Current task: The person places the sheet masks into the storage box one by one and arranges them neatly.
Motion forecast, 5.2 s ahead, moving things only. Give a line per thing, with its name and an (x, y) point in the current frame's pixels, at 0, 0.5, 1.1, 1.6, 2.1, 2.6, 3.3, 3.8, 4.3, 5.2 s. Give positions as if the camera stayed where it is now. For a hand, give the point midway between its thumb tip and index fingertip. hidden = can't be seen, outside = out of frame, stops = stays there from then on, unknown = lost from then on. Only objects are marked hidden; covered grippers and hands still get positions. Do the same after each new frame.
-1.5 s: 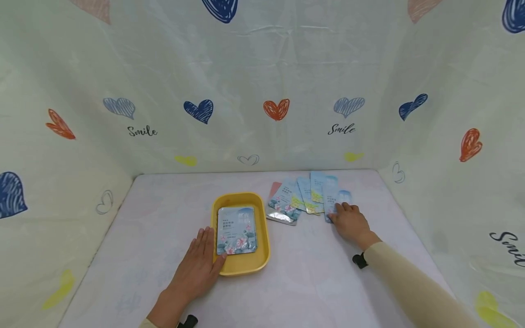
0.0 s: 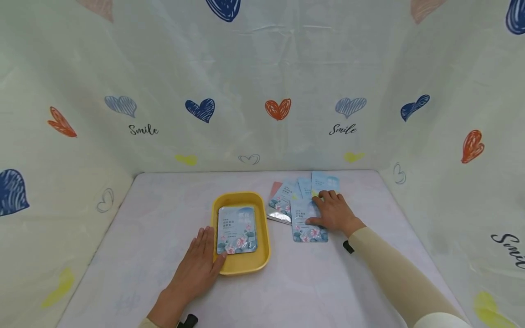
blue sheet mask packet with pink flowers: (308, 220) (308, 222) (307, 215) (304, 215) (302, 214) (297, 209) (277, 208) (259, 211) (238, 222) (234, 226)
right hand: (308, 212) (312, 213) (311, 200) (312, 203) (312, 202) (308, 198) (286, 195) (266, 198) (245, 206) (239, 211)

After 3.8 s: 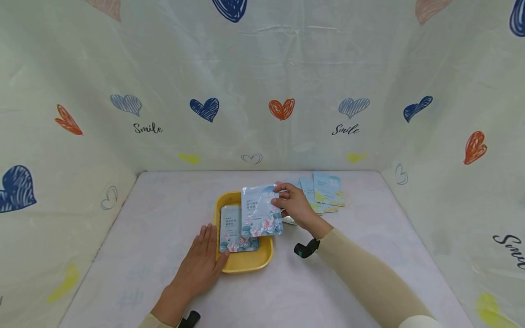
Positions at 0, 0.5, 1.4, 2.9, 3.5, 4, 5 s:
blue sheet mask packet with pink flowers: (262, 210) (241, 220) (237, 225) (240, 229) stops
blue and yellow sheet mask packet: (329, 189) (329, 189) (329, 189) (329, 189) (329, 187) (332, 193) (321, 217)
right hand: (269, 197) (248, 204) (242, 210) (290, 197) (321, 194) (324, 204) (311, 231)

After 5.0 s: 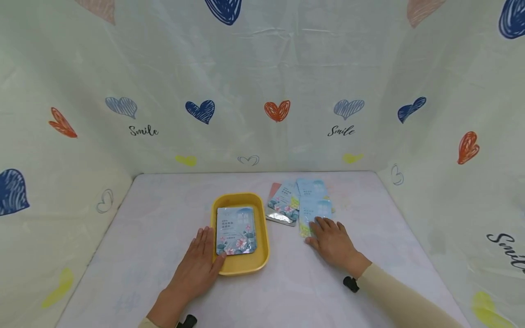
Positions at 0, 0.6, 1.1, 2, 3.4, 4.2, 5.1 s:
blue and yellow sheet mask packet: (317, 218) (316, 218) (316, 219) (315, 214) (312, 207) (287, 202) (242, 216)
right hand: (308, 232) (315, 210) (316, 210) (320, 200) (322, 193) (296, 185) (247, 198)

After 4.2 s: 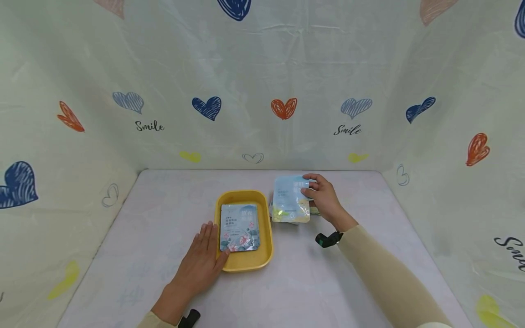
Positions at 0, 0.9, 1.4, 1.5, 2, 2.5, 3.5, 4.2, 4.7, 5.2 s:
blue and yellow sheet mask packet: (291, 200) (247, 214) (238, 224) stops
blue and yellow sheet mask packet: (322, 192) (322, 192) (322, 192) (322, 192) (322, 192) (322, 192) (318, 194) (327, 203) (316, 220) (316, 221)
right hand: (301, 184) (252, 196) (239, 206) (240, 207) (245, 209) (249, 203) (314, 192) (324, 211) (312, 228) (314, 212)

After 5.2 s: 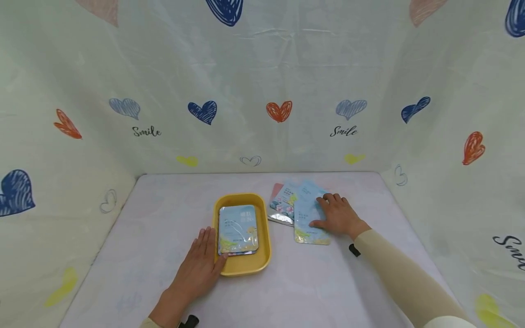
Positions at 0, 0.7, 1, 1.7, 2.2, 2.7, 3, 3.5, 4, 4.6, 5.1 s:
blue and yellow sheet mask packet: (311, 222) (311, 223) (310, 217) (305, 214) (301, 209) (289, 206) (279, 208) (260, 213) (239, 221) (236, 226) (235, 227)
right hand: (312, 214) (313, 216) (314, 202) (314, 202) (311, 198) (299, 195) (288, 196) (269, 199) (246, 206) (239, 212) (242, 210)

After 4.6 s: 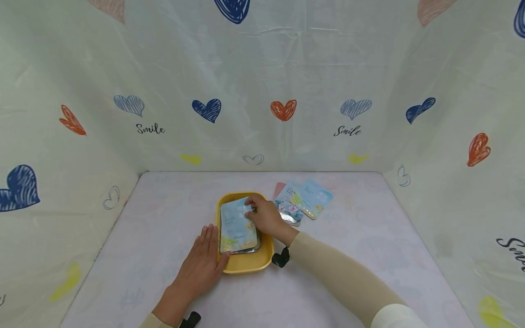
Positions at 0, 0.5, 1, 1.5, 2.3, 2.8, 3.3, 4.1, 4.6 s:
blue and yellow sheet mask packet: (312, 199) (312, 199) (312, 199) (314, 199) (313, 206) (317, 214) (318, 213) (317, 215) (316, 209)
right hand: (242, 211) (245, 209) (256, 201) (294, 192) (302, 209) (313, 217) (317, 206) (319, 209) (322, 198)

